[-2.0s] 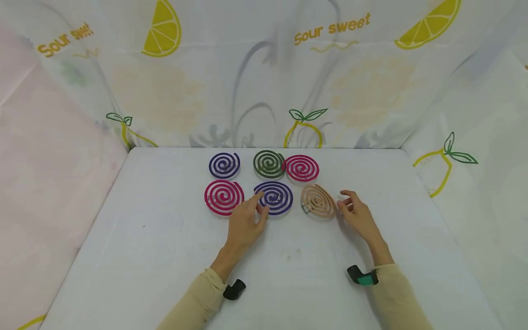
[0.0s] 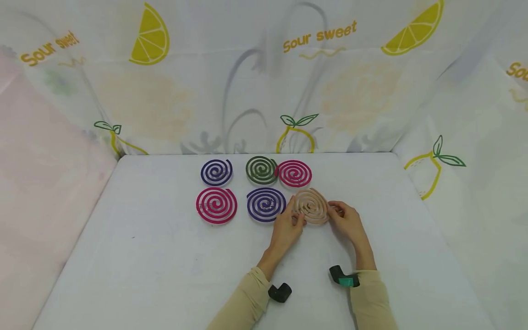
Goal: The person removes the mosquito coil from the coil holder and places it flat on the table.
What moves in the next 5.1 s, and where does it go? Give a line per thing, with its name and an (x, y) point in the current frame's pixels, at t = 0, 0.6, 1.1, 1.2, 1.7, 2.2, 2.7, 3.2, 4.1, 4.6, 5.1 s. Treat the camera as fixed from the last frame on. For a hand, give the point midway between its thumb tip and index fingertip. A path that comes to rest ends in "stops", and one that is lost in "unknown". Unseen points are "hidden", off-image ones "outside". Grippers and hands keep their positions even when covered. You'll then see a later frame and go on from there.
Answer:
tan mosquito coil: (312, 206) (312, 204) (313, 204) (313, 205) (314, 208) (311, 216) (311, 226) (312, 230) (315, 238) stops
left hand: (295, 205) (296, 203) (296, 203) (295, 204) (294, 207) (293, 211) (290, 219) (291, 225) (294, 238) (292, 238) (267, 220)
right hand: (325, 206) (326, 204) (327, 204) (326, 205) (325, 208) (323, 216) (323, 220) (322, 223) (321, 224) (321, 222) (321, 213)

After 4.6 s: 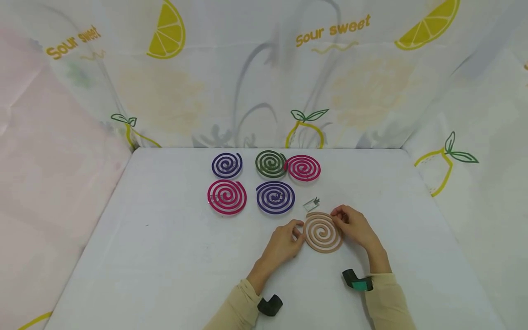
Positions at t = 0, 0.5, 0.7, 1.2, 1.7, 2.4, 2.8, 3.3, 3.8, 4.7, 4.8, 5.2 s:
left hand: (300, 231) (276, 213) (267, 209) (261, 204) (253, 200) (250, 201) (250, 197) (253, 194) stops
right hand: (329, 217) (329, 207) (325, 206) (316, 204) (307, 203) (297, 200) (293, 196) stops

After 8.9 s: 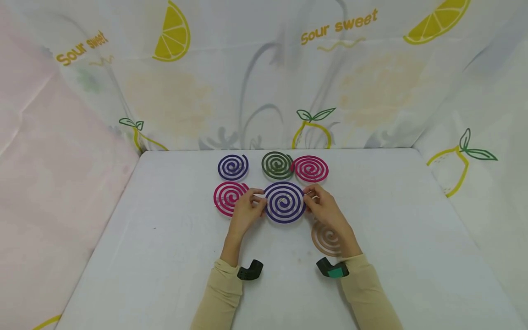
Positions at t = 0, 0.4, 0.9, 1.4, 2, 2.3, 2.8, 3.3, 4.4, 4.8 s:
large purple mosquito coil: (285, 202) (285, 203) (286, 207) (287, 214) (287, 221) (288, 222) (290, 225) (289, 229) (290, 233) (290, 233)
left hand: (261, 197) (262, 196) (264, 201) (266, 208) (268, 213) (270, 216) (271, 219) (270, 220) (271, 226) (271, 225)
right hand: (299, 195) (299, 194) (299, 197) (299, 202) (297, 209) (299, 211) (301, 214) (300, 217) stops

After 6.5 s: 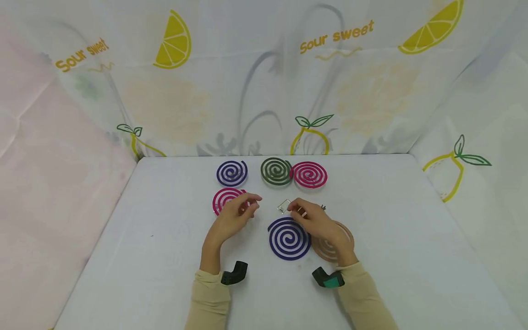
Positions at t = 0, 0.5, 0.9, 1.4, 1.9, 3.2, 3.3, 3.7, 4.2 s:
left hand: (254, 204) (203, 193) (205, 197) (207, 199) (207, 201) (208, 199) (208, 199) (210, 200) (212, 205)
right hand: (284, 213) (267, 209) (257, 209) (249, 205) stops

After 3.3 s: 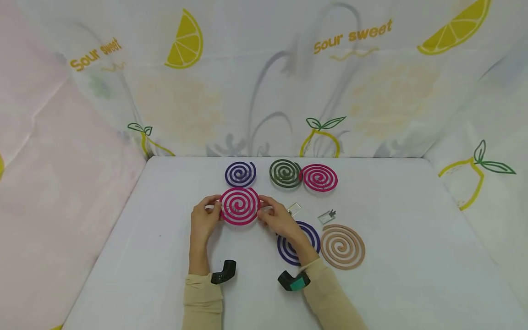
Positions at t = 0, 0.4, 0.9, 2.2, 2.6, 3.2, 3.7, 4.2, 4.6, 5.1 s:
large pink mosquito coil: (240, 206) (240, 208) (242, 215) (248, 231) (249, 232) (250, 236) (253, 239) (254, 242) stops
left hand: (216, 200) (218, 201) (220, 206) (227, 221) (228, 222) (229, 228) (232, 233) stops
right hand: (254, 205) (254, 205) (255, 208) (259, 216) (259, 217) (260, 222) (261, 224) stops

